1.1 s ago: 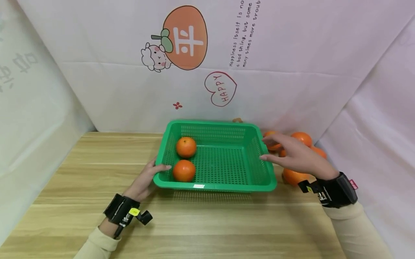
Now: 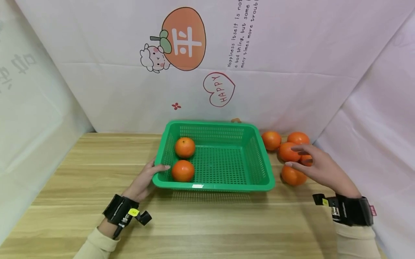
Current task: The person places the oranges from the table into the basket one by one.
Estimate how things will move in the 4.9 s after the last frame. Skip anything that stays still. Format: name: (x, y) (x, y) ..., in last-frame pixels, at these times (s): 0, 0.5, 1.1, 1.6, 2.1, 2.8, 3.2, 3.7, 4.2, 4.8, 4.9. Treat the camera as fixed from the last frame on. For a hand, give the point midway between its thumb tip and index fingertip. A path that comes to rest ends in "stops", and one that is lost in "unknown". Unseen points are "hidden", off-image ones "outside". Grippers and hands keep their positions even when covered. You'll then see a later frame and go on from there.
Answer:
orange: (294, 175) (294, 175) (291, 173) (291, 174) (291, 174) (291, 173) (292, 173) (295, 170) (295, 162) (291, 155) (290, 153)
right hand: (292, 157) (289, 165) (286, 169) (285, 175) (283, 173) (285, 173) (288, 177) (289, 173) (290, 169) (286, 160) (285, 158)

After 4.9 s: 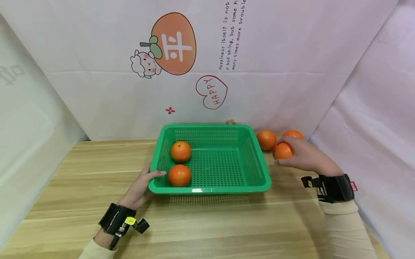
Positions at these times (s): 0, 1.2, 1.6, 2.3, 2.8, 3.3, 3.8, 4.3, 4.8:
orange: (284, 152) (263, 140) (256, 140) (240, 136) (225, 135) (214, 137) (206, 142) (201, 148) (200, 151)
right hand: (280, 157) (258, 145) (251, 143) (236, 140) (223, 140) (211, 142) (204, 147) (199, 152) (197, 156)

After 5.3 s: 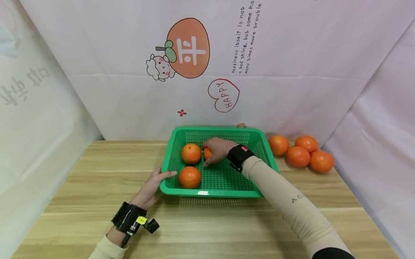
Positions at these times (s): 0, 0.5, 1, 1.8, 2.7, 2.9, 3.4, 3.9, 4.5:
right hand: (207, 159) (205, 155) (209, 150) (220, 148) (265, 132) (278, 130) (295, 135) (307, 144) (320, 153)

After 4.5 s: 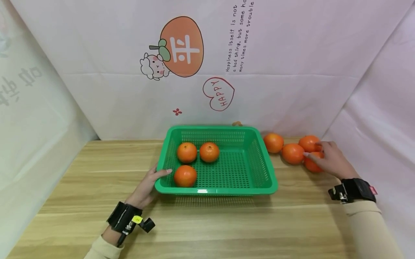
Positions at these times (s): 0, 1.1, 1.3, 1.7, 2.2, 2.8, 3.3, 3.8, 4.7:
orange: (314, 162) (316, 170) (317, 172) (314, 170) (316, 170) (315, 171) (315, 171) (316, 170) (315, 165)
right hand: (314, 150) (315, 162) (313, 168) (310, 169) (305, 169) (306, 172) (301, 169) (300, 163) (298, 164)

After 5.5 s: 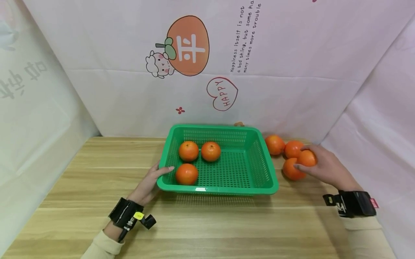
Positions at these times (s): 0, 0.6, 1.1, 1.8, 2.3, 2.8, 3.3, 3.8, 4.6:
orange: (307, 159) (297, 154) (284, 149) (265, 146) (247, 149) (234, 150) (223, 158) (217, 167) (211, 172)
right hand: (295, 154) (289, 155) (278, 149) (259, 149) (242, 154) (230, 156) (219, 163) (213, 172) (209, 178)

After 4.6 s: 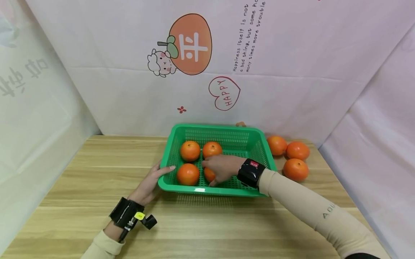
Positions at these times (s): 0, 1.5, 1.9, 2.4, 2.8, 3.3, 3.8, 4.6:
right hand: (210, 178) (213, 170) (232, 150) (259, 140) (275, 140) (284, 147) (287, 155) (290, 163)

